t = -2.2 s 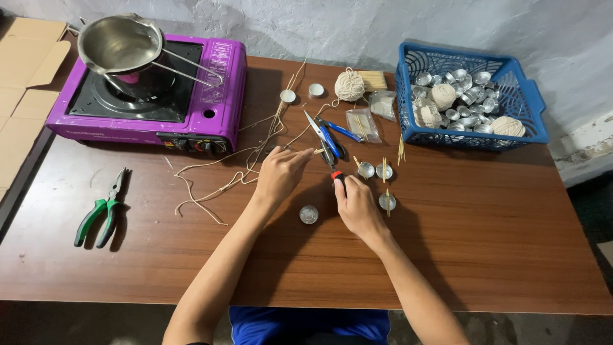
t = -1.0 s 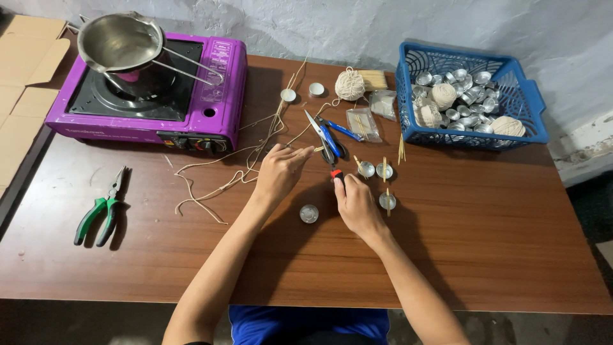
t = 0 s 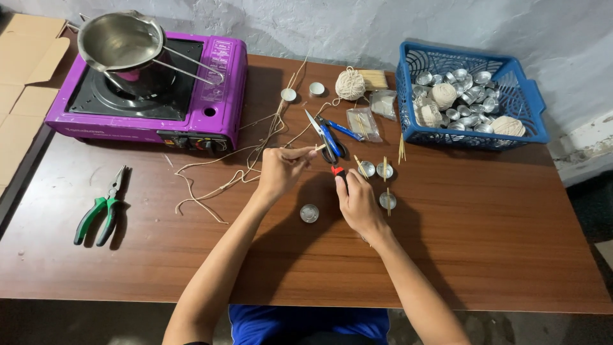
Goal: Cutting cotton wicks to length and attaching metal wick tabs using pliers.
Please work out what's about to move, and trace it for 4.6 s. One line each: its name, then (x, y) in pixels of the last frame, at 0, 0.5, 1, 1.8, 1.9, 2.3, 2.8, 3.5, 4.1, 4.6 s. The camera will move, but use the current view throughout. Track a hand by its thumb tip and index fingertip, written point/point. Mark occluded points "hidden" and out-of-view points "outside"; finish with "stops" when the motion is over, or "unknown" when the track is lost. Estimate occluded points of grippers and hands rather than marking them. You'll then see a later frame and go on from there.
left hand: (314, 157)/(319, 151) (315, 156)/(318, 150) (313, 155)/(315, 151) (309, 157)/(315, 151) (307, 158)/(314, 152) (306, 159)/(312, 153) (304, 157)/(308, 157) (304, 156)/(309, 155) (304, 156)/(309, 155) (312, 157)/(316, 160)

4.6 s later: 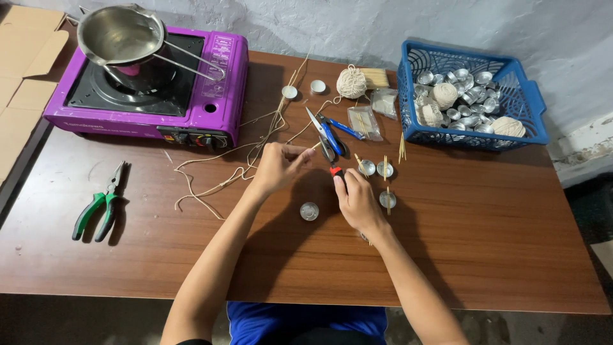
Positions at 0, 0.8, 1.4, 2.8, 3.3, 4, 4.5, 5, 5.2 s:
red and black pliers: (335, 171) (335, 171) (335, 172) (339, 170) (341, 170) (340, 171) (335, 171) (320, 167) (317, 167)
wooden wick holder sticks: (313, 148) (314, 151) (314, 152) (316, 148) (319, 147) (319, 147) (314, 146) (298, 131) (301, 133)
left hand: (313, 155)/(317, 157) (311, 159)/(313, 158) (309, 160)/(310, 160) (306, 156)/(307, 149) (311, 153)/(315, 149) (308, 155)/(314, 149) (302, 152)/(306, 148) (295, 141)/(297, 139) (296, 143)/(298, 141)
right hand: (336, 178)/(342, 189) (335, 178)/(342, 190) (334, 180)/(342, 191) (340, 177)/(342, 188) (340, 176)/(341, 188) (339, 176)/(340, 188) (337, 175)/(341, 192) (320, 177)/(333, 184) (312, 180)/(329, 174)

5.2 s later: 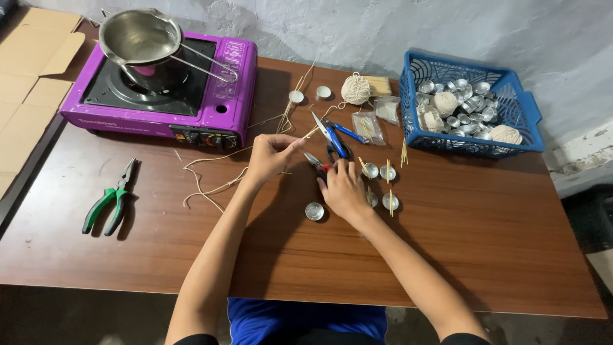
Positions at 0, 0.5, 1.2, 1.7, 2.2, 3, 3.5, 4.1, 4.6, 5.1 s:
wooden wick holder sticks: (309, 134) (328, 150) (332, 165) (333, 166) (330, 180) (317, 209) (317, 210) stops
left hand: (304, 144)/(305, 142) (322, 157)/(324, 160) (325, 168)/(325, 171) (327, 170)/(329, 169) (324, 173)/(327, 166) (317, 200)/(320, 189) (316, 201)/(321, 190) stops
right hand: (317, 181)/(333, 176) (341, 159)/(341, 151) (340, 162)/(340, 159) (342, 165)/(341, 162) (336, 191)/(335, 191) (318, 223)/(320, 225) (316, 223)/(318, 225) (325, 228)/(325, 208) (320, 226)/(321, 205) (318, 227)/(319, 208)

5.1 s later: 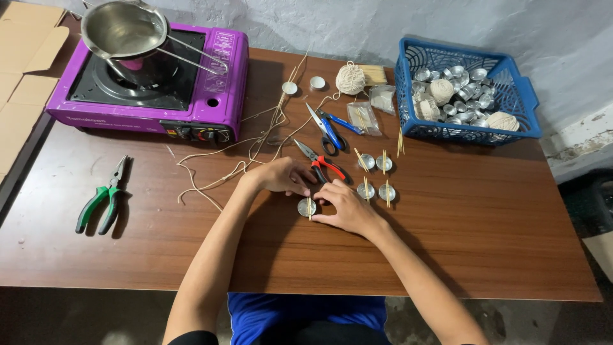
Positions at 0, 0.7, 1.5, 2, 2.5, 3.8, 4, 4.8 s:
wooden wick holder sticks: (309, 207) (307, 205) (397, 217) (394, 222) stops
aluminium tealight cup: (306, 207) (305, 207) (395, 219) (393, 223) stops
left hand: (307, 196)/(313, 182) (291, 212)/(305, 184) (296, 207)/(303, 182) stops
right hand: (314, 220)/(314, 201) (313, 218)/(312, 201) (400, 232)/(401, 216) (399, 236)/(398, 219) (397, 237)/(396, 218) (368, 180)/(358, 149) (369, 182)/(364, 151) (369, 184)/(367, 151)

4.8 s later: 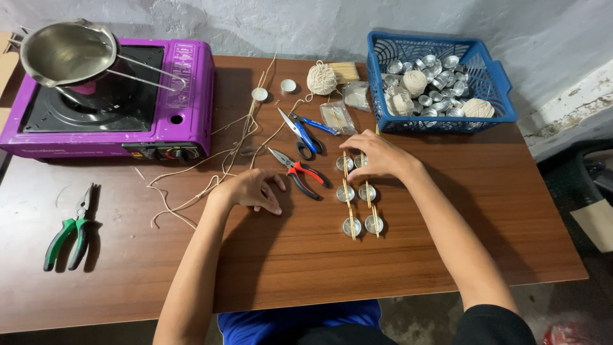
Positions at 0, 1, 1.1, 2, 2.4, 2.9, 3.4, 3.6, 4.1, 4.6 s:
left hand: (276, 216)/(281, 193) (277, 214)/(281, 193) (277, 214)/(281, 192) (276, 216)/(281, 193) (277, 216)/(281, 194) (276, 216)/(281, 193) (271, 186)/(268, 176) (254, 180)/(250, 168) (259, 171)/(254, 165) (260, 155)/(260, 151)
right hand: (349, 185)/(344, 151) (350, 193)/(346, 186) (350, 198)/(347, 189) (350, 196)/(350, 195) (351, 194)/(349, 194) (349, 195)/(350, 194) (333, 187)/(331, 174) (313, 182)/(313, 166) (297, 191)/(302, 179) (314, 147)/(320, 140)

